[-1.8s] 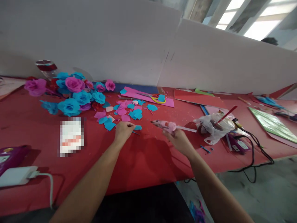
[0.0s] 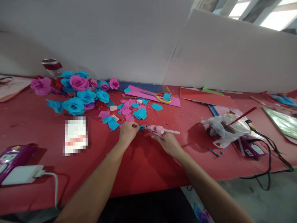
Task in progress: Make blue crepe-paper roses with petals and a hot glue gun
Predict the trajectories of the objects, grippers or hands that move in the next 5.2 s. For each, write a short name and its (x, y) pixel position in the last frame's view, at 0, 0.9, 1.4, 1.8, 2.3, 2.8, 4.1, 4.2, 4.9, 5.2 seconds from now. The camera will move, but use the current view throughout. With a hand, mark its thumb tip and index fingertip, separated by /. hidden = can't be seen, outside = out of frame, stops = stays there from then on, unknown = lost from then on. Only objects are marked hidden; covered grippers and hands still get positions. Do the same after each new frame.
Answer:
pink hot glue gun: (157, 130) (159, 128) (157, 129) (164, 134) (183, 124) (188, 124) stops
small blue crepe-paper petal (rose bud): (142, 128) (142, 128) (141, 128) (143, 128) (144, 123) (145, 123) (146, 123) (146, 123) (146, 125) (146, 126)
left hand: (138, 127)/(139, 128) (138, 128)/(140, 129) (138, 127)/(140, 129) (138, 128)/(139, 129) (141, 122)/(140, 122) (142, 122)/(140, 122) (142, 125)/(143, 125) (143, 125)/(143, 125) (144, 124)/(143, 127) (144, 123)/(143, 126)
right hand: (152, 136)/(147, 127) (154, 133)/(148, 125) (152, 135)/(147, 127) (160, 139)/(153, 132) (180, 123)/(177, 114) (149, 118)/(148, 121) (150, 120)/(148, 121) (149, 120)/(148, 121) stops

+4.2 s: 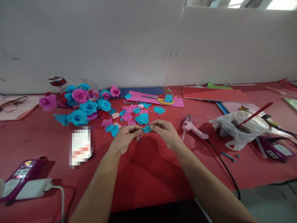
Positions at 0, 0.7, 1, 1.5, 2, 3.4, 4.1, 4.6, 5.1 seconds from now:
small blue crepe-paper petal (rose bud): (147, 129) (147, 132) (147, 132) (146, 132) (144, 129) stops
left hand: (143, 132)/(144, 132) (145, 130)/(145, 133) (145, 129)/(145, 133) (145, 130)/(146, 132) (143, 125)/(144, 126) (141, 126)/(139, 126) (143, 127)/(140, 127) (143, 127)/(143, 128) (142, 127)/(141, 124)
right hand: (150, 126)/(149, 127) (149, 129)/(148, 129) (150, 129)/(148, 129) (150, 127)/(148, 126) (141, 133)/(138, 131) (142, 133)/(140, 135) (142, 133)/(140, 137) (143, 133)/(144, 141) (143, 132)/(144, 139)

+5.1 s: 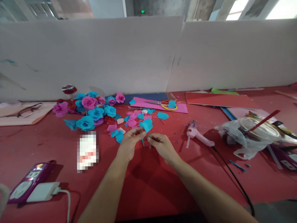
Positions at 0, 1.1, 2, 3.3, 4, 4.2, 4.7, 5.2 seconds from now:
small blue crepe-paper petal (rose bud): (146, 135) (145, 136) (145, 136) (145, 135) (144, 134) (143, 135) (144, 134) (134, 132)
left hand: (146, 133)/(145, 130) (146, 133)/(145, 133) (139, 129)/(133, 129) (146, 133)/(144, 135) (147, 135)/(143, 137) (147, 136)/(141, 138) (147, 136)/(146, 133) (136, 128)/(131, 132)
right hand: (147, 138)/(148, 145) (145, 140)/(144, 141) (146, 138)/(145, 137) (146, 141)/(142, 142) (146, 142)/(143, 143) (146, 143)/(143, 145) (146, 140)/(145, 144) (152, 134)/(150, 135)

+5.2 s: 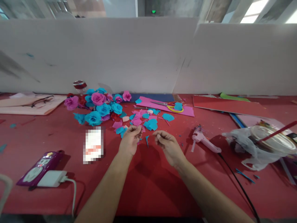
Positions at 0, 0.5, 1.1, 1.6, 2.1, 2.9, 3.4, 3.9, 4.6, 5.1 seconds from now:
small blue crepe-paper petal (rose bud): (141, 130) (153, 135) (140, 122) (157, 133) (161, 130) (161, 132) (160, 131) (157, 134) (158, 132) (155, 133)
left hand: (142, 127)/(138, 130) (152, 131)/(156, 133) (140, 124)/(141, 129) (159, 134)/(158, 137) (162, 138)/(162, 138) (161, 138)/(161, 139) (162, 139)/(162, 140) (162, 140)/(161, 139) (157, 135)/(159, 136) (158, 137)/(158, 137)
right hand: (158, 134)/(156, 134) (153, 137)/(152, 140) (157, 134)/(157, 127) (159, 134)/(157, 133) (160, 132)/(158, 137) (157, 134)/(158, 136) (157, 134)/(157, 137) (158, 134)/(156, 135) (160, 132)/(159, 137) (157, 135)/(158, 141)

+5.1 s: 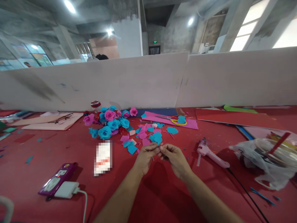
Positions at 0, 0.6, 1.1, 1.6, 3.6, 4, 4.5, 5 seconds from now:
small blue crepe-paper petal (rose bud): (159, 146) (153, 144) (153, 147) (143, 142) (140, 139) (140, 138) (142, 142) (138, 137)
thin stack of blue crepe-paper petals: (172, 131) (172, 131) (172, 131) (172, 131) (168, 130) (159, 128) (152, 140) (156, 139)
left hand: (161, 149)/(161, 149) (153, 143)/(155, 144) (159, 160)/(163, 145) (157, 150)/(158, 141) (140, 138)/(144, 135) (146, 139)/(146, 134) (148, 140)/(147, 143) (147, 142)/(146, 135)
right hand: (160, 147)/(161, 153) (167, 142)/(165, 141) (161, 147)/(160, 144) (180, 135)/(178, 143) (170, 132)/(172, 130) (160, 128)/(160, 131) (157, 143)/(156, 140) (159, 144)/(160, 135)

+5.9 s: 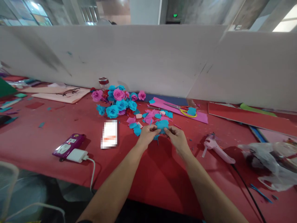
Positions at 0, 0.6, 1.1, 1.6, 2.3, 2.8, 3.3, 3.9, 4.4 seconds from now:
thin stack of blue crepe-paper petals: (162, 125) (161, 124) (162, 125) (162, 125) (162, 124) (180, 124) (182, 115) stops
thick stack of blue crepe-paper petals: (159, 129) (159, 129) (159, 129) (159, 129) (159, 129) (159, 129) (163, 124) (159, 123) (167, 124)
right hand: (164, 129)/(164, 132) (164, 128)/(164, 130) (170, 124)/(166, 128) (164, 128)/(164, 128) (162, 130)/(163, 130) (182, 124)/(181, 123) (169, 126)/(168, 124) (164, 129)/(162, 129) (164, 128)/(164, 129)

